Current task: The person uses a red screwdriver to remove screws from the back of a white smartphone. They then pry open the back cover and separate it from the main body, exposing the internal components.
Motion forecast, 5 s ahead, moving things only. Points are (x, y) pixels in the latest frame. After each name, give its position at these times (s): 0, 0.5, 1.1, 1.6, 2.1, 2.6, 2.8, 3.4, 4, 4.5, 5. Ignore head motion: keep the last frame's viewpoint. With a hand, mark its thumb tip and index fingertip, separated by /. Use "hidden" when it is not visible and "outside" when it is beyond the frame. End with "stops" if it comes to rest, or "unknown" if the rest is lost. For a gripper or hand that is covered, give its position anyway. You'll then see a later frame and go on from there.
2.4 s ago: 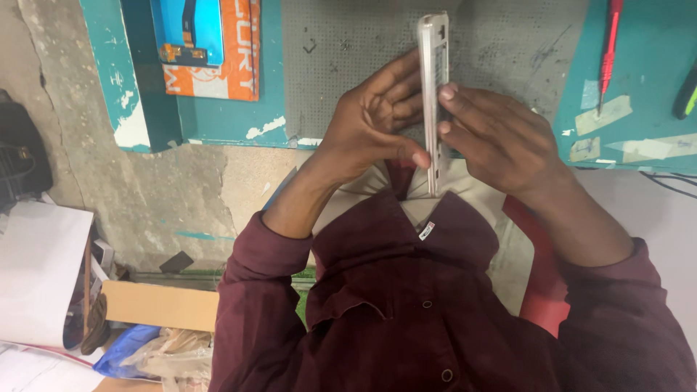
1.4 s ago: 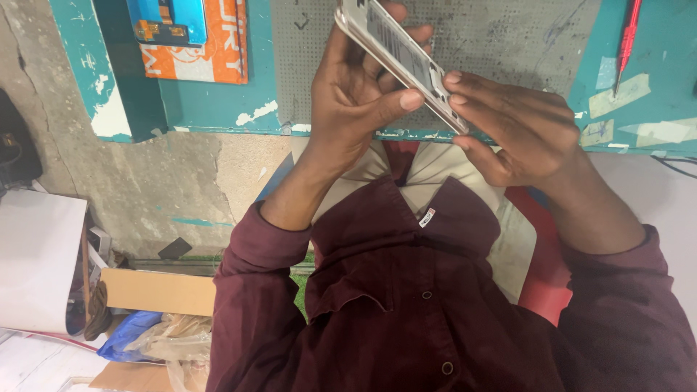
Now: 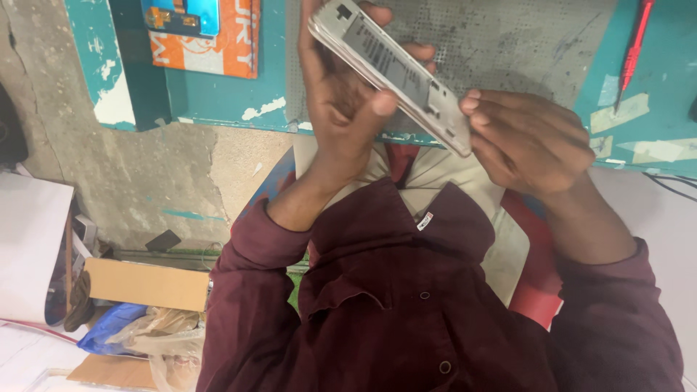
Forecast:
white smartphone main body: (389, 76) (444, 72) (447, 49) (435, 94) (412, 97) (416, 93) (416, 95) (402, 98) (410, 93) (417, 96) (418, 105)
white phone back cover frame: (392, 73) (452, 58) (443, 94) (437, 91) (413, 94) (417, 90) (417, 93) (402, 98) (413, 91) (419, 93) (420, 102)
left hand: (399, 100)/(325, 1) (381, 72)/(355, 26) (371, 78)/(362, 10) (363, 85)/(370, 27) (382, 106)/outside (402, 111)/outside (401, 121)/outside (385, 139)/outside (402, 119)/(350, 10) (414, 108)/(360, 31) (418, 112)/(362, 48)
right hand: (467, 123)/(481, 113) (498, 116)/(515, 82) (538, 89)/(543, 6) (505, 110)/(557, 101) (498, 117)/(509, 106) (490, 125)/(488, 112) (494, 143)/(489, 126) (471, 153)/(474, 136) (483, 147)/(482, 136) (484, 147)/(487, 133) (482, 143)/(492, 134)

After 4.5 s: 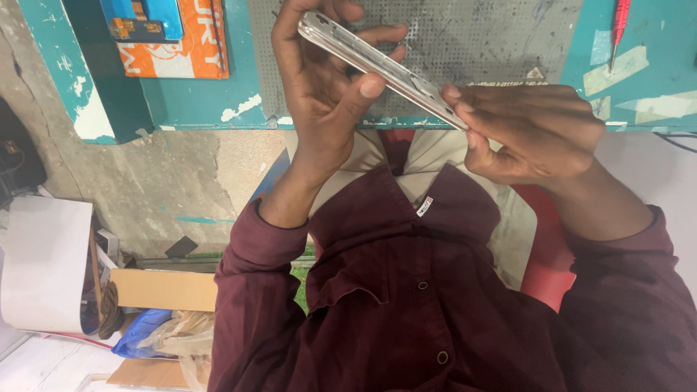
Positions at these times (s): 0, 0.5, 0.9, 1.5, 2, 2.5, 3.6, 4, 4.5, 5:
white smartphone main body: (383, 72) (387, 81) (387, 85) (390, 93) (409, 93) (429, 96) (449, 132) (471, 154) (485, 147) (474, 141)
white phone back cover frame: (386, 69) (388, 78) (388, 81) (391, 89) (411, 89) (431, 91) (451, 129) (472, 151) (487, 143) (477, 136)
left hand: (383, 86)/(316, 9) (389, 90)/(319, 27) (393, 97)/(319, 29) (406, 120)/(333, 47) (435, 122)/(370, 40) (449, 121)/(410, 60) (464, 142)/(444, 105) (462, 154)/(481, 155) (448, 121)/(476, 122) (457, 135)/(467, 112)
right hand: (462, 118)/(460, 103) (461, 115)/(468, 103) (463, 110)/(467, 98) (450, 115)/(472, 113) (457, 117)/(483, 122) (471, 112)/(489, 106) (489, 147)/(499, 130) (527, 157)/(531, 149) (542, 154)/(537, 145) (531, 148)/(531, 143)

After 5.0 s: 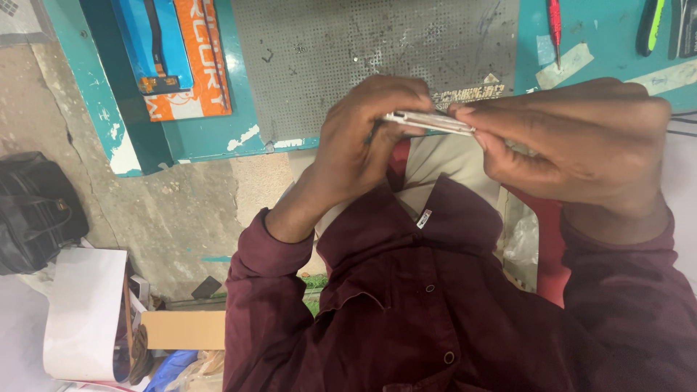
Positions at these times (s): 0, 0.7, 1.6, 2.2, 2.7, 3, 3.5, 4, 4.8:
white smartphone main body: (429, 123) (443, 153) (444, 143) (420, 115) (421, 110) (411, 98) (411, 96) (413, 99) (408, 101)
white phone back cover frame: (430, 119) (443, 128) (448, 139) (421, 112) (422, 107) (410, 95) (411, 93) (413, 96) (407, 98)
left hand: (420, 124)/(418, 99) (456, 157)/(472, 142) (458, 150)/(461, 115) (396, 114)/(408, 97) (392, 121)/(406, 98) (385, 99)/(394, 88) (384, 99)/(397, 83) (388, 118)/(396, 85) (378, 114)/(388, 92)
right hand: (477, 122)/(469, 114) (474, 174)/(476, 144) (490, 166)/(493, 143) (486, 114)/(496, 107) (480, 101)/(474, 96) (483, 95)/(475, 84) (481, 94)/(473, 85) (480, 93)/(472, 85) (462, 97)/(469, 93)

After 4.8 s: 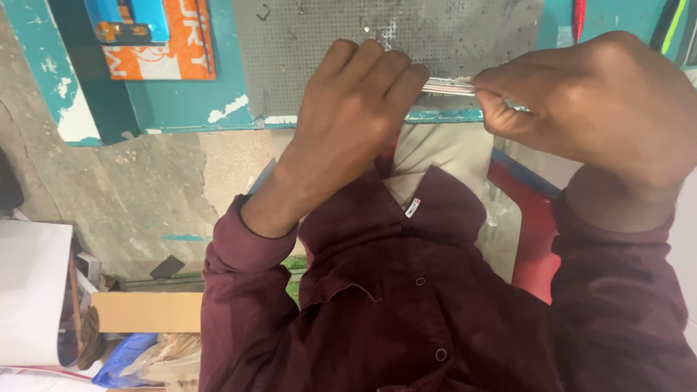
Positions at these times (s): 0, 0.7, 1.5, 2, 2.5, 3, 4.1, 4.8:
white smartphone main body: (430, 86) (389, 90) (406, 69) (377, 59) (388, 60) (383, 61) (307, 152) (308, 171)
white phone back cover frame: (430, 83) (378, 93) (402, 70) (372, 55) (381, 51) (417, 8) outside outside
left hand: (394, 98)/(410, 73) (393, 102)/(395, 61) (394, 82)/outside (370, 103)/outside (379, 102)/outside (378, 102)/(375, 6) (258, 163)/(360, 94) (256, 181)/(359, 132)
right hand: (492, 87)/(498, 84) (440, 84)/(457, 95) (432, 86)/(444, 84) (414, 137)/(423, 73) (424, 112)/(430, 67) (468, 84)/(472, 45) (497, 32)/outside (355, 15)/outside

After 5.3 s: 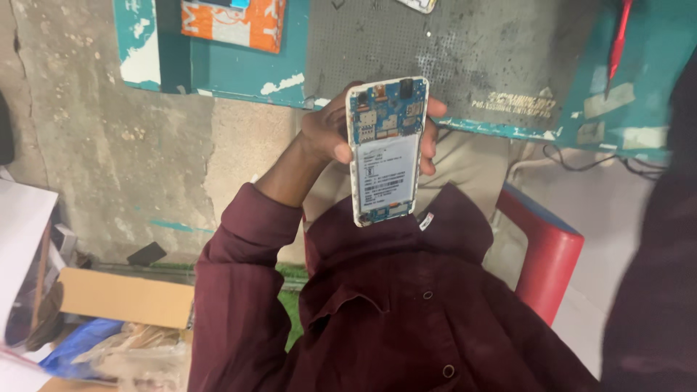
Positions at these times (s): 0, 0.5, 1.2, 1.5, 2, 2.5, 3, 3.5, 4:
white smartphone main body: (387, 150) (440, 74) (486, 59) (486, 55) (491, 51) (490, 47) (501, 44) (659, 31) (607, 30)
left hand: (346, 160)/(435, 108) (415, 128)/(415, 32) (432, 110)/(440, 2) (436, 108)/(435, 11) (437, 100)/(434, 15) (440, 88)/(435, 14) (438, 87)/outside (459, 69)/(467, 41) (461, 35)/(467, 24)

